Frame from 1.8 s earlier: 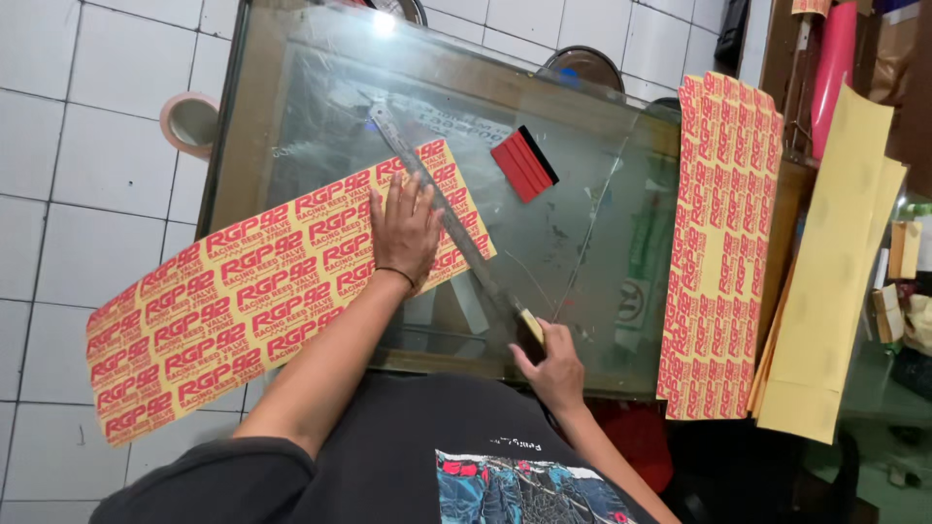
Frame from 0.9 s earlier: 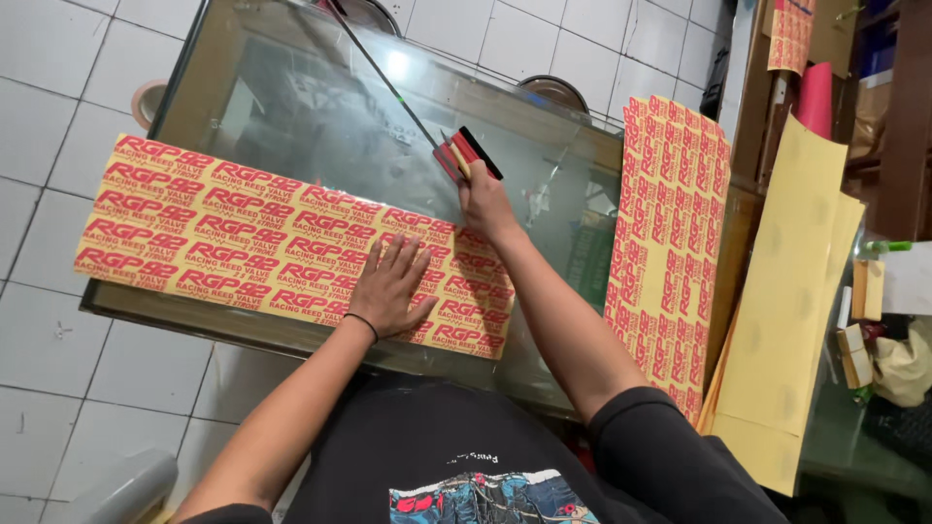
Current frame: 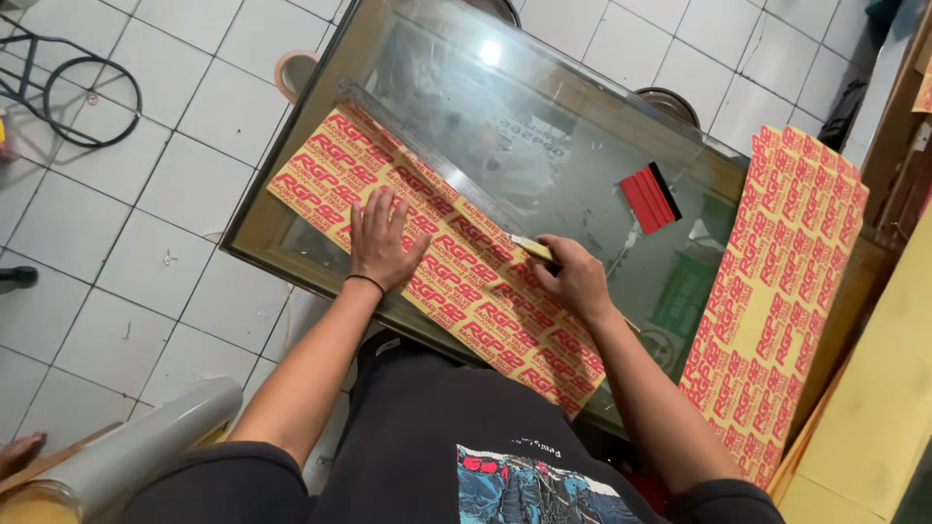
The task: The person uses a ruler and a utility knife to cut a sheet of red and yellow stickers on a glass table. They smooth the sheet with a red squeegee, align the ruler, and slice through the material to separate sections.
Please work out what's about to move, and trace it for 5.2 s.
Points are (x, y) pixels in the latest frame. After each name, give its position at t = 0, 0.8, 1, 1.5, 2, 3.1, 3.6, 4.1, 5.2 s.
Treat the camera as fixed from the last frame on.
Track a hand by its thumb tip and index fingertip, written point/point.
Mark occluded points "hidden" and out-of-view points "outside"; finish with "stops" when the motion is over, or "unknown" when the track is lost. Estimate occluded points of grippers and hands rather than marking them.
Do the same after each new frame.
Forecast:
long steel ruler: (473, 196) (464, 197) (464, 199) (469, 201) (468, 204) (466, 197) (452, 182) (462, 191) (504, 236)
yellow utility knife: (536, 249) (570, 325) (568, 329) (567, 332) (568, 334) (571, 332) (455, 138) (369, 97) (451, 163)
left hand: (430, 236)/(406, 202) (407, 146)/(359, 106) (411, 144)/(359, 104) (406, 141)/(358, 101) (405, 142)/(354, 104) (413, 143)/(357, 99) (418, 149)/(353, 100) (408, 154)/(353, 100) (465, 196)/(417, 164)
right hand: (531, 265)/(537, 240) (579, 313)/(586, 299) (578, 312)/(588, 300) (579, 315)/(587, 302) (579, 316)/(586, 306) (581, 314)/(587, 303) (461, 159)/(455, 139) (377, 111)/(394, 119) (463, 178)/(477, 183)

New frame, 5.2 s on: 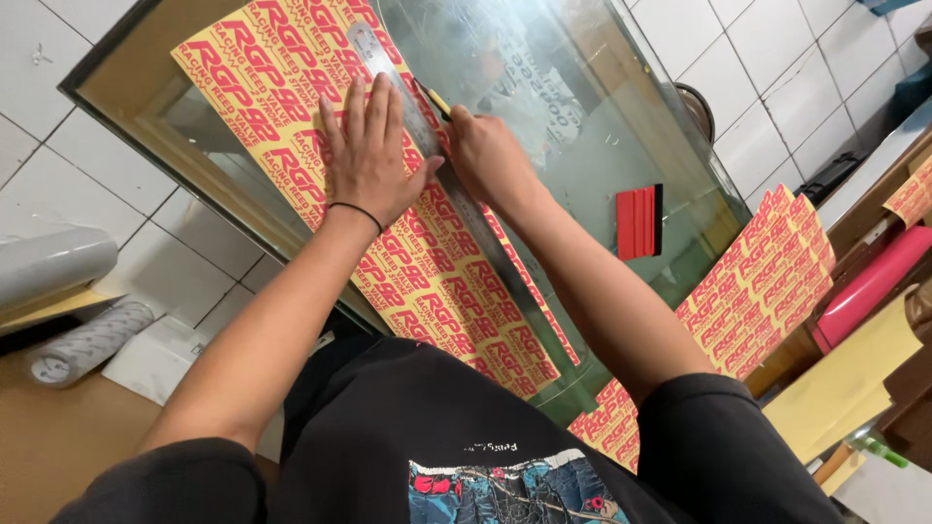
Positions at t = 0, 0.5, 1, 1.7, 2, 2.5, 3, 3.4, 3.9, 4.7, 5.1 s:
long steel ruler: (473, 218) (470, 225) (483, 230) (482, 233) (481, 232) (481, 228) (492, 228) (493, 233) (496, 234) (497, 233) (441, 144)
yellow utility knife: (440, 103) (445, 123) (455, 128) (453, 117) (452, 121) (448, 117) (446, 116) (445, 115) (447, 117) (521, 245) (446, 121)
left hand: (444, 154)/(397, 87) (437, 153)/(389, 90) (481, 204)/(426, 125) (478, 208)/(424, 127) (477, 205)/(425, 128) (484, 215)/(430, 123) (498, 217)/(434, 127) (501, 217)/(434, 125) (499, 218)/(432, 124) (494, 216)/(432, 121) (406, 81)/(336, 35)
right hand: (448, 128)/(464, 141) (453, 146)/(467, 160) (462, 146)/(474, 162) (462, 139)/(473, 157) (462, 141)/(472, 161) (464, 133)/(476, 158) (467, 141)/(470, 150) (466, 145)/(468, 149) (460, 139)/(471, 153) (526, 265)/(535, 269) (453, 146)/(469, 158)

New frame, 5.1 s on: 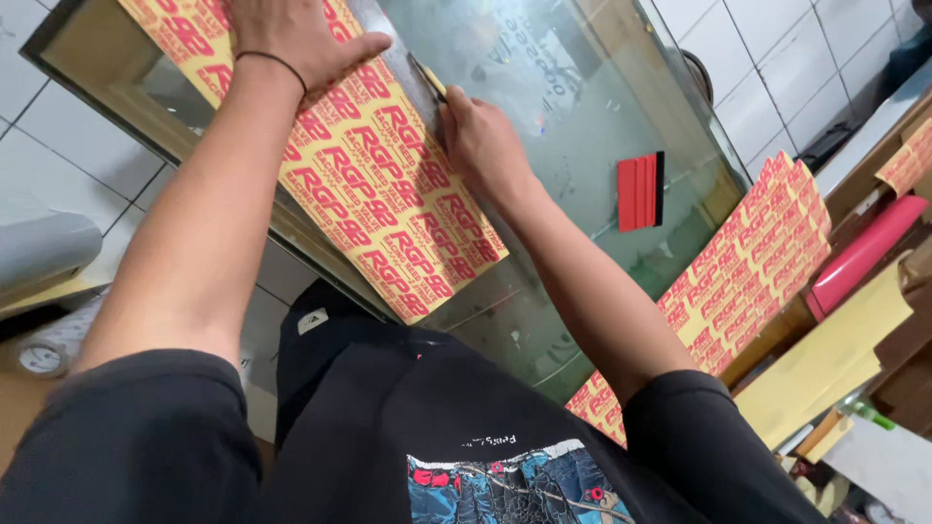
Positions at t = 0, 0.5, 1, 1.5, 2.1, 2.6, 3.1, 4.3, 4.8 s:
red and yellow sticker sheet: (313, 95) (313, 95) (313, 95) (313, 95) (313, 95) (313, 95) (313, 95) (320, 119) (291, 83)
long steel ruler: (430, 109) (442, 156) (466, 173) (466, 173) (438, 148) (474, 179) (490, 204) (463, 156) (410, 79)
yellow utility knife: (434, 82) (421, 60) (421, 64) (424, 67) (427, 85) (502, 190) (492, 172) (533, 225) (525, 231)
left hand: (390, 39)/outside (448, 134)/(396, 53) (472, 155)/(395, 53) (475, 153)/(396, 51) (454, 156)/(391, 53) (465, 157)/(402, 60) (501, 221)/(448, 146) (477, 271)/(428, 190) (476, 252)/(453, 193)
right hand: (443, 109)/(459, 122) (436, 81)/(453, 100) (430, 79)/(440, 87) (433, 82)/(437, 79) (440, 113)/(455, 123) (509, 218)/(523, 225) (520, 194)/(528, 209) (529, 259)/(548, 248) (518, 259)/(534, 240)

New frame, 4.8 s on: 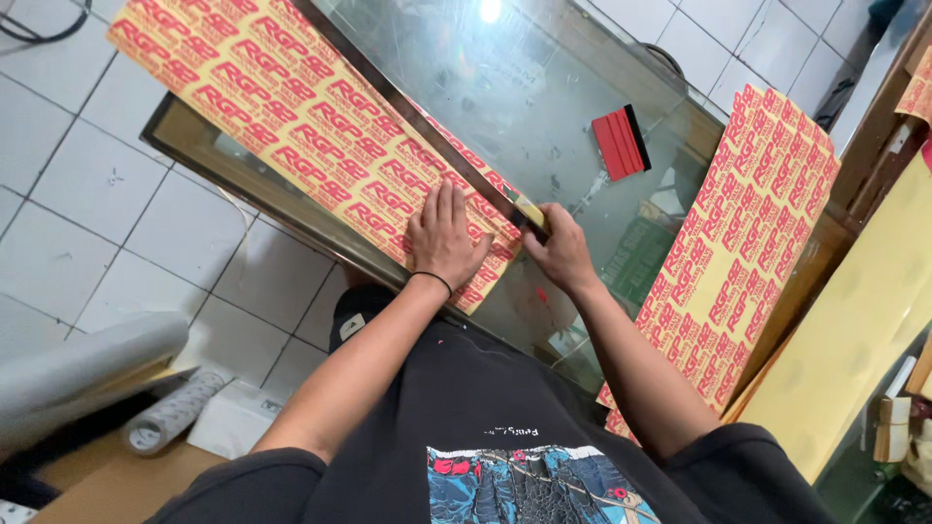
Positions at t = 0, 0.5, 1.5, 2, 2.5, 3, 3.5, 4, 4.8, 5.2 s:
red and yellow sticker sheet: (320, 124) (325, 119) (325, 119) (325, 119) (325, 119) (325, 105) (364, 114) stops
long steel ruler: (408, 111) (438, 0) outside outside outside (566, 126) stops
yellow utility knife: (529, 210) (457, 137) outside outside (517, 106) (579, 172) stops
red squeegee: (620, 143) (620, 143) (620, 143) (620, 143) (620, 143) (619, 143) (644, 154) (416, 183) (446, 242) (541, 285)
left hand: (489, 234)/(458, 187) (373, 65)/(373, 58) unknown
right hand: (527, 232)/(537, 214) (438, 155)/(456, 151) (402, 15)/(415, 26) (391, 26)/(403, 31) (505, 124)/(518, 126) (606, 167)/(626, 156) (632, 150)/(646, 170) (401, 184)/(433, 187) (432, 249)/(448, 250) (525, 292)/(547, 288)

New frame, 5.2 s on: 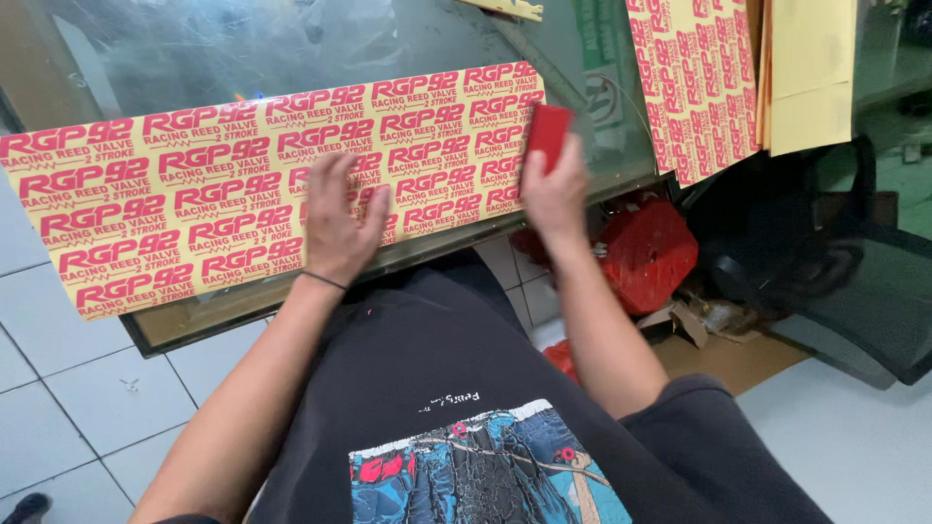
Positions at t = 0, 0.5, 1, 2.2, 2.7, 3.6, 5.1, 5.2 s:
red and yellow sticker sheet: (291, 180) (315, 177) (327, 168) (319, 191) (319, 191) (319, 191) (319, 191) (326, 216)
red squeegee: (545, 143) (432, 136) (14, 115) outside (345, 98) (352, 38) stops
left hand: (384, 188)/(355, 151) (448, 153)/(427, 158) (40, 104)/(34, 139) (13, 297)/(15, 336) (337, 125)/(321, 133) (386, 260)/(345, 186) stops
right hand: (536, 160)/(549, 139) (487, 144)/(496, 109) (507, 149)/(521, 114) (506, 147)/(516, 117) (348, 99)/(353, 101) (536, 120)/(567, 105) (518, 146)/(560, 146) (521, 146)/(561, 146)

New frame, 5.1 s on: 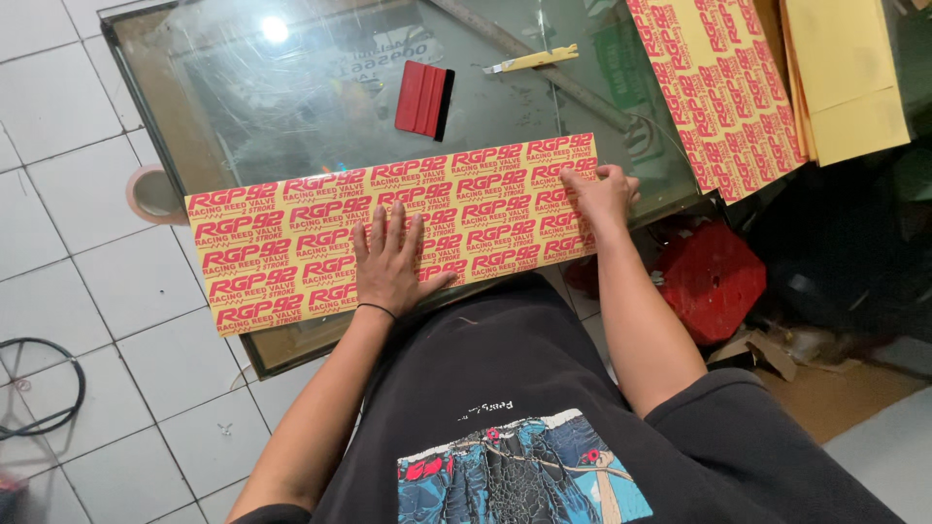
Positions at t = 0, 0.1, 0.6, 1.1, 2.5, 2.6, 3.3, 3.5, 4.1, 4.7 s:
red and yellow sticker sheet: (400, 229) (402, 230) (412, 209) (465, 137) (650, 18) (655, 25) stops
yellow-backed sticker sheets: (845, 73) (845, 73) (845, 73) (845, 73) (845, 73) (845, 73) (841, 3) outside outside outside
left hand: (455, 277)/(420, 215) (455, 277)/(419, 216) (397, 250)/(391, 264) (329, 178)/(313, 165) (701, 85)/(707, 37) (703, 87)/(713, 47) (774, 28)/(756, 29) outside/(774, 2) (786, 30)/(769, 19) (741, 64)/(734, 57)
right hand: (562, 173)/(602, 173) (565, 173)/(603, 172) (596, 157)/(601, 145) (676, 142)/(681, 121) (767, 107)/(779, 110) (750, 77)/(773, 64) (796, 44)/(789, 55) (809, 37)/(802, 49) (830, 32)/(817, 43) (801, 37)/(798, 36)

